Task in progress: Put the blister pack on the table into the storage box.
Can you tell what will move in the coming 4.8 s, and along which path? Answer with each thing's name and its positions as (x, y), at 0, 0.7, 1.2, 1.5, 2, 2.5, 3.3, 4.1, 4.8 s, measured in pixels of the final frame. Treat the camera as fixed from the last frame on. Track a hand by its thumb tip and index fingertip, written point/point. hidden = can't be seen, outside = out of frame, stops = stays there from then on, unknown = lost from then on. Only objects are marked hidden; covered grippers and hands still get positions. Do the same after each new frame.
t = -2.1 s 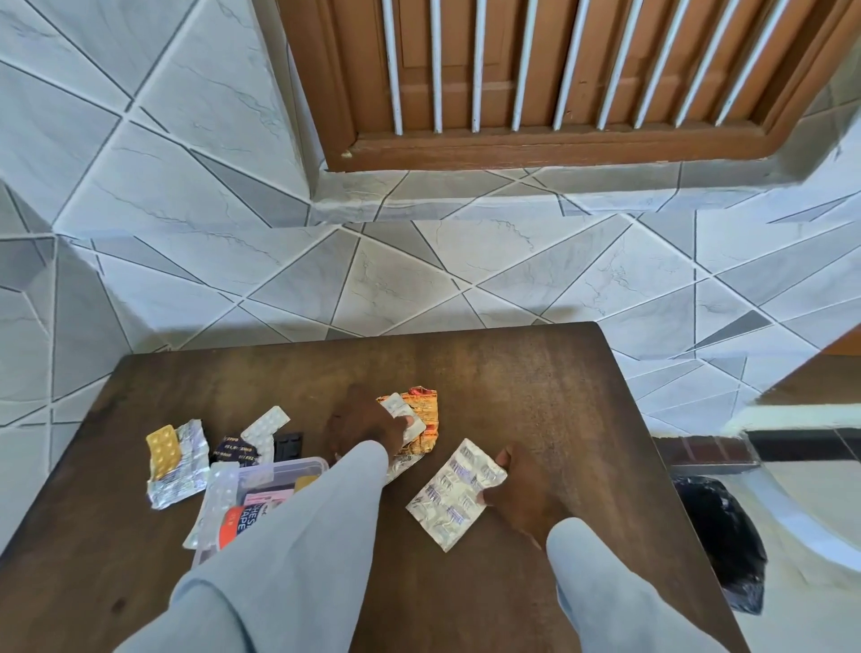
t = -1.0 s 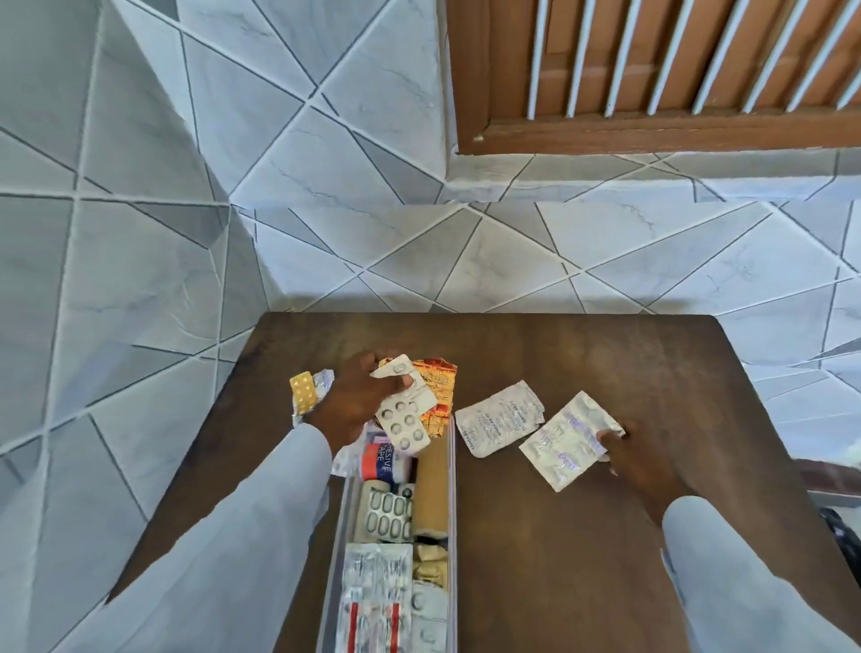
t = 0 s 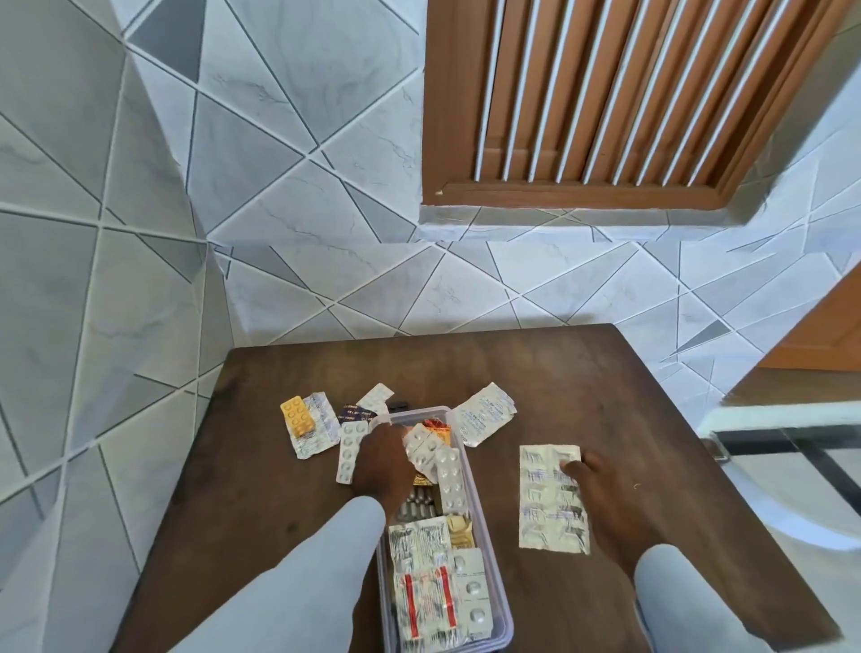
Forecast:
bunch of orange and white blister packs: (433, 458) (421, 472) stops
large silver blister pack: (553, 498) (468, 555) (453, 575) (453, 575) (453, 575) (453, 575) (453, 575) hidden hidden
yellow and silver blister packs: (307, 421) (307, 421) (307, 421) (307, 421) (307, 421) (307, 421) (378, 416) (453, 566) (461, 569)
left hand: (397, 451)/(401, 425) (400, 461)/(394, 455) (348, 465)/(354, 457) (316, 463)/(319, 454) (308, 427)/(287, 422) (297, 413)/(287, 419) (377, 420)/(352, 404) (460, 583)/(448, 541) (458, 588)/(458, 561)
right hand: (562, 462)/(552, 464) (466, 524)/(477, 526) (438, 550)/(456, 514) (450, 494)/(469, 509) (405, 387)/(415, 399) (322, 401)/(328, 405) (409, 427)/(404, 417) (466, 586)/(466, 555) (470, 587)/(468, 538)

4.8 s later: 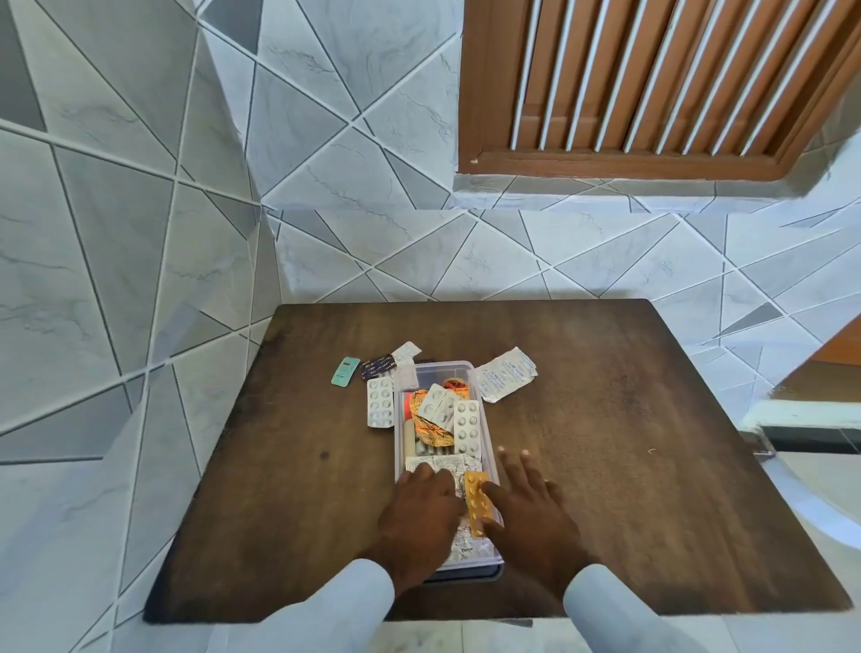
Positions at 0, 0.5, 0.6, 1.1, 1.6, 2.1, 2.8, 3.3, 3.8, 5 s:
white foil blister packs with blue print: (504, 374) (504, 374) (504, 374) (504, 374) (501, 366) (496, 363) (451, 392) (419, 411) (418, 400) (420, 402)
silver ten-tablet blister strip: (381, 401) (381, 401) (381, 401) (381, 401) (381, 409) (382, 421) (366, 386) (370, 412) (386, 408) (463, 432)
left hand: (464, 510)/(467, 490) (464, 510)/(466, 477) (464, 511)/(464, 478) (384, 403)/(382, 390) (394, 386)/(366, 373) (396, 380)/(390, 379) (364, 370)/(362, 350) (369, 391)/(361, 372) (386, 384)/(377, 365) (454, 416)/(459, 399)
right hand: (475, 512)/(477, 474) (474, 500)/(475, 467) (469, 493)/(472, 464) (508, 434)/(514, 425) (494, 373)/(511, 370) (497, 373)/(523, 358) (471, 375)/(468, 361) (430, 391)/(435, 365) (413, 424)/(428, 415) (472, 443)/(473, 421)

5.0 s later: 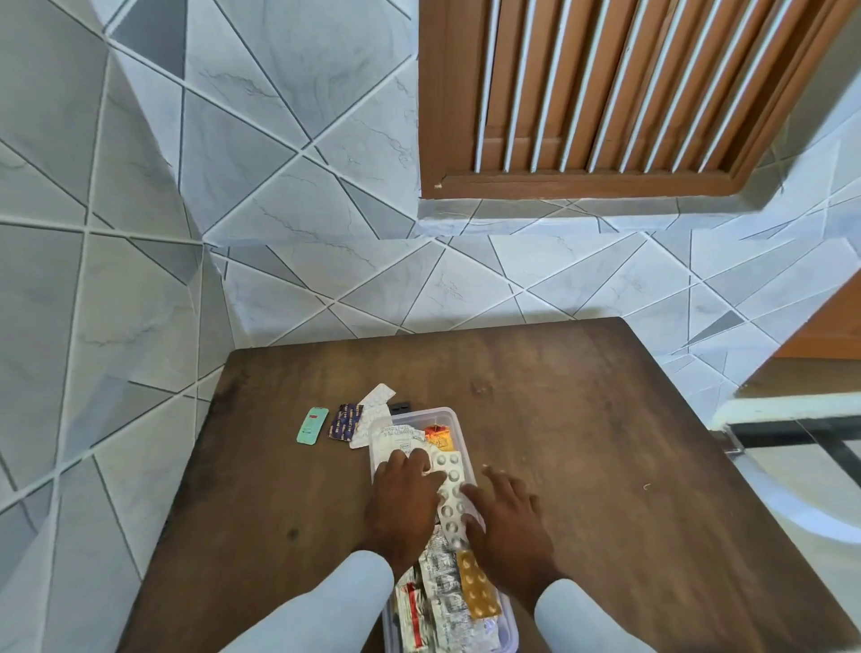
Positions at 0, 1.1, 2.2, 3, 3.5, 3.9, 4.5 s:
dark blue and green blister packs: (346, 421) (346, 421) (337, 404) (357, 372) (402, 500) (399, 567) (396, 546)
square white blister pack: (371, 423) (371, 423) (365, 425) (400, 399) (441, 559) (434, 616) (433, 612)
black blister pack: (400, 408) (400, 408) hidden (432, 377) (481, 529) (470, 586) (480, 564)
left hand: (440, 479)/(443, 456) (350, 424)/(324, 406) (341, 414)/(338, 403) (366, 384)/(360, 373) (403, 525)/(400, 520) (403, 591)/(410, 572) (404, 574)/(405, 548)
right hand: (463, 509)/(461, 479) (416, 386)/(432, 363) (378, 418)/(384, 401) (411, 378)/(414, 381) (465, 553)/(466, 518) (461, 604)/(457, 564) (485, 561)/(479, 533)

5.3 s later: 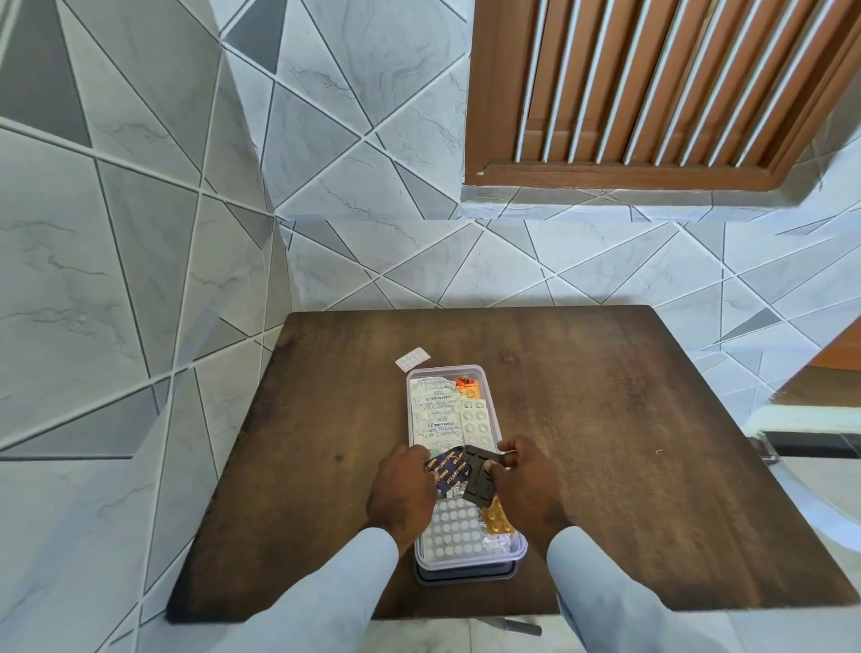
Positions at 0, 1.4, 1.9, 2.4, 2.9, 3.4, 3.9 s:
black blister pack: (482, 475) (495, 500) stops
small white blister pack: (413, 359) (413, 359) (413, 358) (418, 362) (411, 342) (482, 464) (476, 430)
left hand: (428, 464)/(426, 449) (431, 443)/(431, 423) (420, 365)/(406, 357) (423, 373)/(409, 359) (408, 340)/(404, 339) (466, 458)/(459, 469) (458, 434)/(458, 431)
right hand: (491, 460)/(498, 445) (482, 434)/(491, 411) (464, 355)/(475, 355) (435, 354)/(440, 372) (451, 327)/(457, 336) (486, 462)/(489, 447) (488, 431)/(484, 418)

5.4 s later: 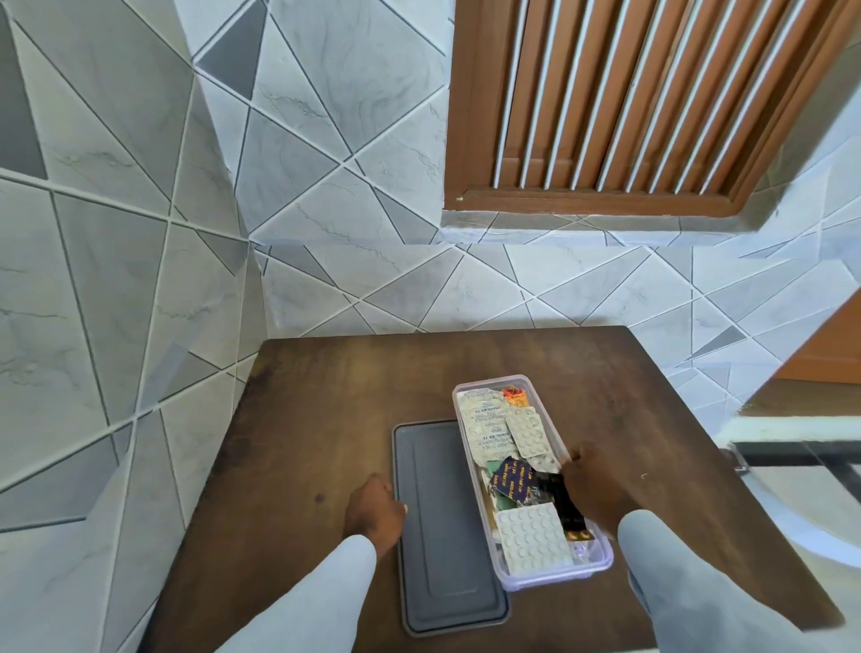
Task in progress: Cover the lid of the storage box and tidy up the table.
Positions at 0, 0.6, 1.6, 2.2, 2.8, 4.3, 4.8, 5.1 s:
clear plastic storage box: (526, 479) (522, 479) (488, 498) (476, 496) (445, 496) (434, 490) (445, 478) (444, 468)
grey plastic box lid: (444, 522) (409, 487) (459, 480) (464, 483) (451, 481) (431, 475) (441, 459) (446, 446)
left hand: (400, 500)/(391, 497) (379, 458)/(368, 472) (508, 467)/(493, 452) (426, 465)/(404, 453) (400, 470)/(386, 488) (379, 460)/(376, 475) (401, 424)/(391, 438) (390, 411)/(375, 419)
right hand: (574, 465)/(569, 471) (570, 461)/(566, 464) (534, 461)/(510, 485) (507, 466)/(501, 489) (484, 485)/(478, 489) (459, 486)/(457, 496) (505, 392)/(521, 392) (498, 381)/(500, 393)

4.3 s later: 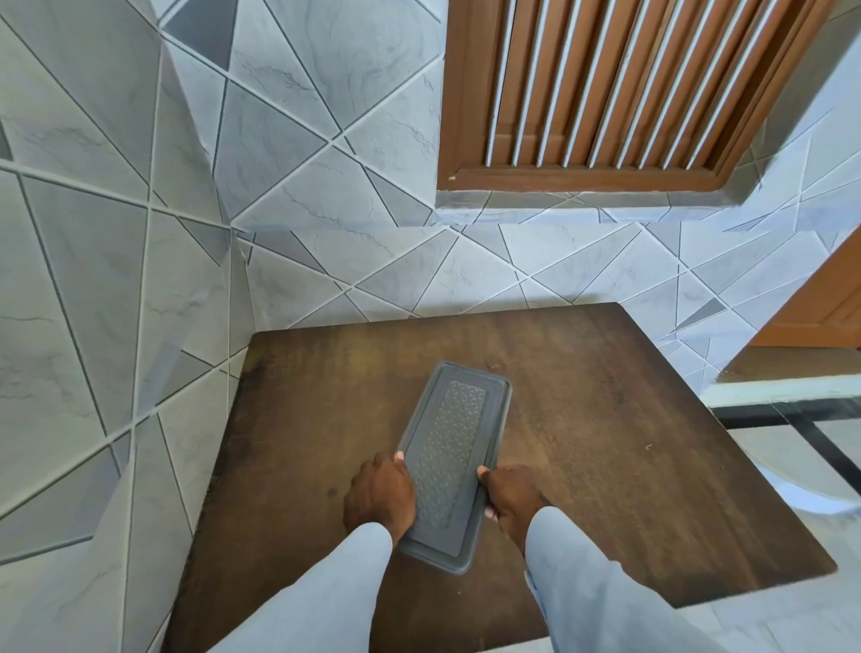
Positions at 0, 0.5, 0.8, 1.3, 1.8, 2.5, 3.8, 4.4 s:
clear plastic storage box: (448, 475) (463, 456) (464, 442) (459, 448) (459, 450) (460, 453) (466, 461) (472, 459)
grey plastic box lid: (448, 460) (456, 444) (458, 431) (455, 436) (456, 438) (457, 442) (464, 448) (472, 447)
left hand: (396, 450)/(392, 465) (415, 412)/(402, 427) (402, 399)/(386, 408) (366, 403)/(362, 424) (366, 409)/(365, 421) (374, 406)/(373, 419) (395, 408)/(360, 420) (375, 414)/(368, 407)
right hand: (476, 470)/(475, 480) (516, 374)/(530, 373) (506, 363)/(507, 374) (519, 378)/(518, 396) (532, 392)/(523, 392) (522, 375)/(519, 391) (546, 402)/(555, 432) (566, 423)/(562, 440)

